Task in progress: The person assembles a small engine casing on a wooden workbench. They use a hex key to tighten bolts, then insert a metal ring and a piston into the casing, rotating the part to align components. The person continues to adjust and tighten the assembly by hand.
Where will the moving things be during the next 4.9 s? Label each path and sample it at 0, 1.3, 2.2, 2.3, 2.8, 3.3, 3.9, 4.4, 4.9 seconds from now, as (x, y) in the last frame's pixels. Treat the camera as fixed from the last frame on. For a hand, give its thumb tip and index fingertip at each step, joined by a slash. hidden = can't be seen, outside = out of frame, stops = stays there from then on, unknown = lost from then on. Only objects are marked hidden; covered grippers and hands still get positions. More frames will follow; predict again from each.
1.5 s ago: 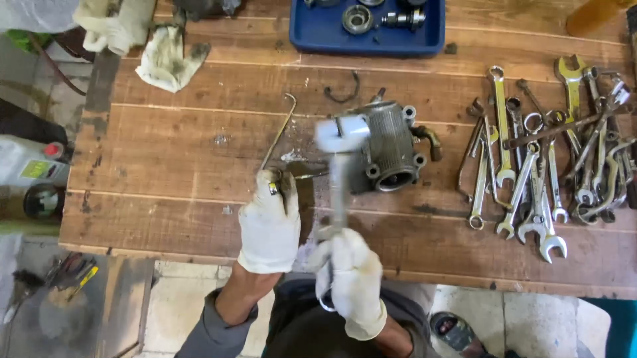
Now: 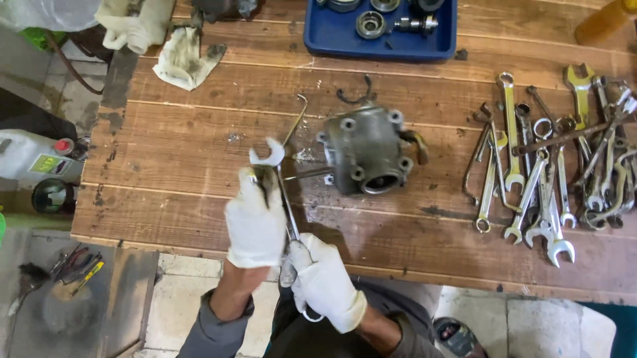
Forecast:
large combination wrench: (290, 221) (289, 211) (291, 211) (269, 221) (459, 175) stops
small combination wrench: (257, 180) (226, 180) (211, 189) (213, 188) (177, 214) (176, 209) (162, 301) (291, 159) (311, 154)
long dark bolt: (304, 175) (287, 177) (276, 189) (282, 179) (256, 195) (263, 195) (308, 225) (347, 234) (364, 194)
short steel rocker pin: hidden hidden hidden (323, 164) (303, 179) (307, 192) (301, 174) hidden hidden
left hand: (272, 183)/(254, 173) (249, 180)/(244, 182) (234, 181)/(232, 189) (235, 180)/(236, 192) (197, 200)/(193, 195) (199, 188)/(206, 196) (214, 229)/(219, 205) (322, 177)/(345, 175) (336, 148)/(344, 141)
right hand: (293, 241)/(292, 259) (293, 239)/(284, 246) (289, 237)/(277, 246) (278, 247)/(274, 260) (448, 216)/(457, 194) (412, 213)/(437, 209) (294, 207)/(291, 212) (347, 214)/(324, 252) (376, 225)/(372, 195)

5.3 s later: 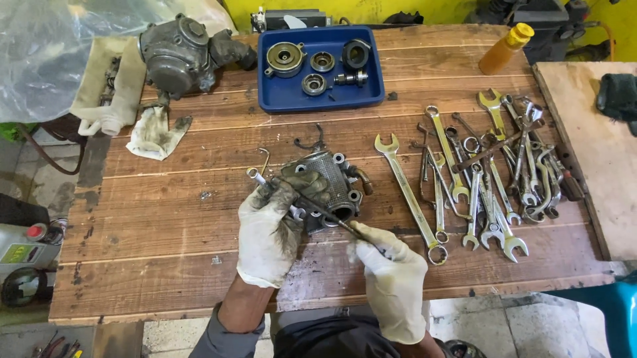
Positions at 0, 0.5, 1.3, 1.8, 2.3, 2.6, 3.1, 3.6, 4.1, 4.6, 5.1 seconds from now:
small combination wrench: (274, 192) (301, 143) (313, 99) (360, 161) (405, 220) (420, 214) (445, 204) stops
long dark bolt: (336, 220) (360, 172) (391, 152) (391, 169) (378, 186) stops
metal rocker arm: hidden hidden hidden hidden hidden hidden hidden hidden hidden (415, 200) (330, 81)
left hand: (296, 183)/(304, 172) (326, 134)/(337, 130) (341, 85)/(343, 89) (335, 83)/(324, 80) (403, 217)/(411, 214) (358, 252)/(344, 217) (304, 237)/(302, 221) (308, 236)/(313, 224) (309, 238)/(313, 224) (301, 241)/(306, 234) (294, 222)/(272, 188)
right hand: (356, 246)/(358, 229) (379, 199)/(392, 194) (409, 177)/(410, 162) (410, 193)/(404, 175) (422, 197)/(406, 183) (441, 178)/(451, 155) (333, 221)/(344, 223) (341, 214)/(340, 220) (343, 219)/(343, 221) (398, 184)/(400, 197) (360, 118)/(347, 124)

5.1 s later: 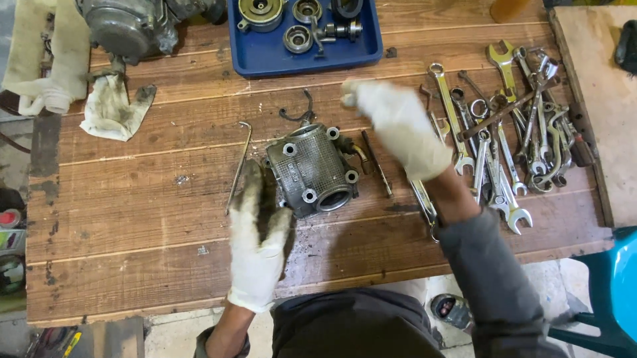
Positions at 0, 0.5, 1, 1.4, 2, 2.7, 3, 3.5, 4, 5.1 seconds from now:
grey finned engine cylinder head: (311, 170) (321, 179) (341, 188) (324, 180) (342, 177) (346, 176) (321, 176) (318, 176) (315, 175) (321, 182)
long dark bolt: (376, 163) (376, 163) (376, 163) (376, 163) (376, 163) (402, 165) (394, 205) (340, 208) (329, 209) (348, 228)
left hand: (286, 213)/(259, 175) (307, 157)/(296, 147) (317, 156)/(312, 115) (296, 208)/(270, 174) (318, 188)/(288, 145) (365, 213)/(304, 155) (317, 201)/(274, 137) (309, 203)/(276, 135) (312, 205)/(276, 138) (326, 219)/(289, 147)
right hand: (359, 86)/(343, 93) (340, 226)/(349, 188) (373, 240)/(364, 222) (361, 201)/(367, 170) (430, 217)/(429, 199) (413, 190)/(413, 189) (422, 228)/(424, 212) (374, 227)/(370, 215) (340, 227)/(348, 213) (362, 245)/(361, 230)

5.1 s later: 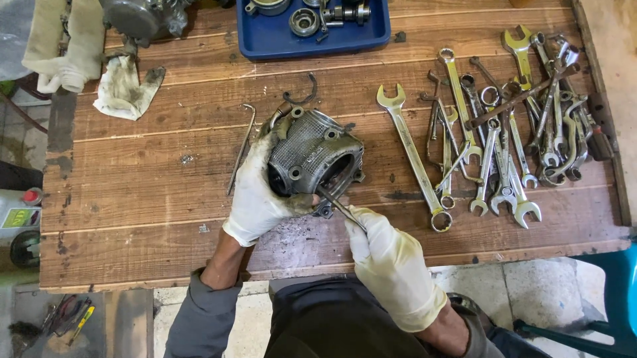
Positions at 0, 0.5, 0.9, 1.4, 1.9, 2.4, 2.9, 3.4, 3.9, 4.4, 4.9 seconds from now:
grey finned engine cylinder head: (313, 157) (316, 150) (321, 139) (319, 133) (319, 139) (320, 134) (320, 134) (320, 134) (320, 134) (320, 134) (297, 143)
long dark bolt: (341, 208) (339, 204) (333, 189) (331, 187) (368, 219) (336, 216) (355, 215) (357, 204) (383, 189) (391, 181) (385, 154)
short steel rocker pin: hidden hidden hidden hidden (334, 186) (312, 182) hidden hidden hidden (351, 37) (351, 37)
left hand: (320, 198)/(286, 124) (323, 194)/(292, 113) (323, 184)/(347, 119) (321, 185)/(340, 125) (324, 197)/(321, 116) (309, 176)/(326, 169) (312, 154)/(313, 144) (297, 142)/(302, 126) (322, 44)/(350, 49) (359, 12)/outside (320, 130)/(310, 84)
right hand: (356, 227)/(355, 211) (355, 229)/(353, 213) (337, 200)/(335, 186) (341, 199)/(331, 198) (393, 242)/(374, 254) (364, 247)/(344, 248) (378, 234)/(362, 265) (381, 226)/(377, 240) (406, 218)/(417, 207) (408, 204)/(415, 194) (320, 195)/(333, 160)

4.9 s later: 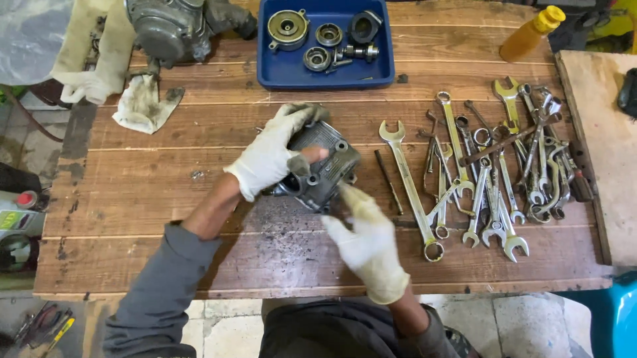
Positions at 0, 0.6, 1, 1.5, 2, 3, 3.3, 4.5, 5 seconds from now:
grey finned engine cylinder head: (317, 166) (310, 158) (315, 157) (315, 156) (313, 151) (311, 146) (315, 147) stops
left hand: (333, 155)/(325, 113) (289, 153)/(270, 130) (281, 158)/(264, 137) (283, 159)/(269, 138) (280, 158)/(266, 139) (286, 156)/(270, 133) stops
right hand: (327, 216)/(341, 183) (356, 175)/(365, 149) (321, 187)/(324, 179) (326, 181)/(332, 187) (325, 183)/(322, 179) (331, 182)/(329, 176) (332, 183)/(330, 175) (330, 185)/(328, 179) (327, 183)/(329, 181)

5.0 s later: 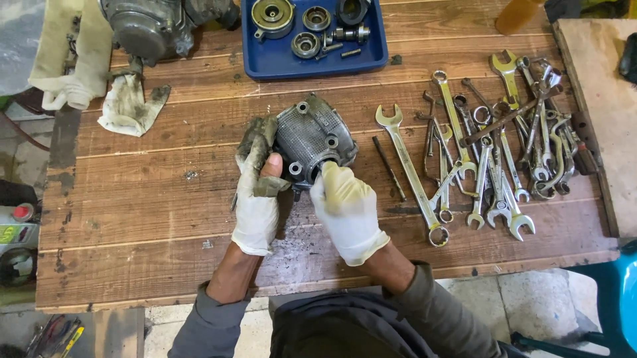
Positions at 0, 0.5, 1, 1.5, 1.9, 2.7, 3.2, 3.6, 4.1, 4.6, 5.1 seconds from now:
grey finned engine cylinder head: (313, 139) (314, 141) (313, 138) (312, 138) (314, 138) (313, 140) (313, 140) (309, 142) (305, 141) (318, 155) (323, 139)
metal rocker arm: hidden hidden hidden hidden hidden (370, 131) (345, 51) stops
left hand: (279, 152)/(258, 127) (286, 158)/(262, 132) (284, 157)/(262, 130) (280, 142)/(265, 116) (283, 140)/(266, 113) (281, 140)/(265, 113) (279, 142)/(268, 114) (278, 152)/(256, 115) (278, 158)/(256, 119) (277, 149)/(272, 131) (270, 127)/(278, 111)
right hand: (324, 176)/(326, 174) (324, 174)/(324, 174) (324, 172)/(327, 171) (322, 168)/(325, 170) (320, 169)/(321, 170) (382, 138)/(374, 151) (358, 51)/(364, 36) (350, 143)/(348, 123) (332, 152)/(335, 133) (351, 149)/(354, 142) (362, 111)/(361, 121)

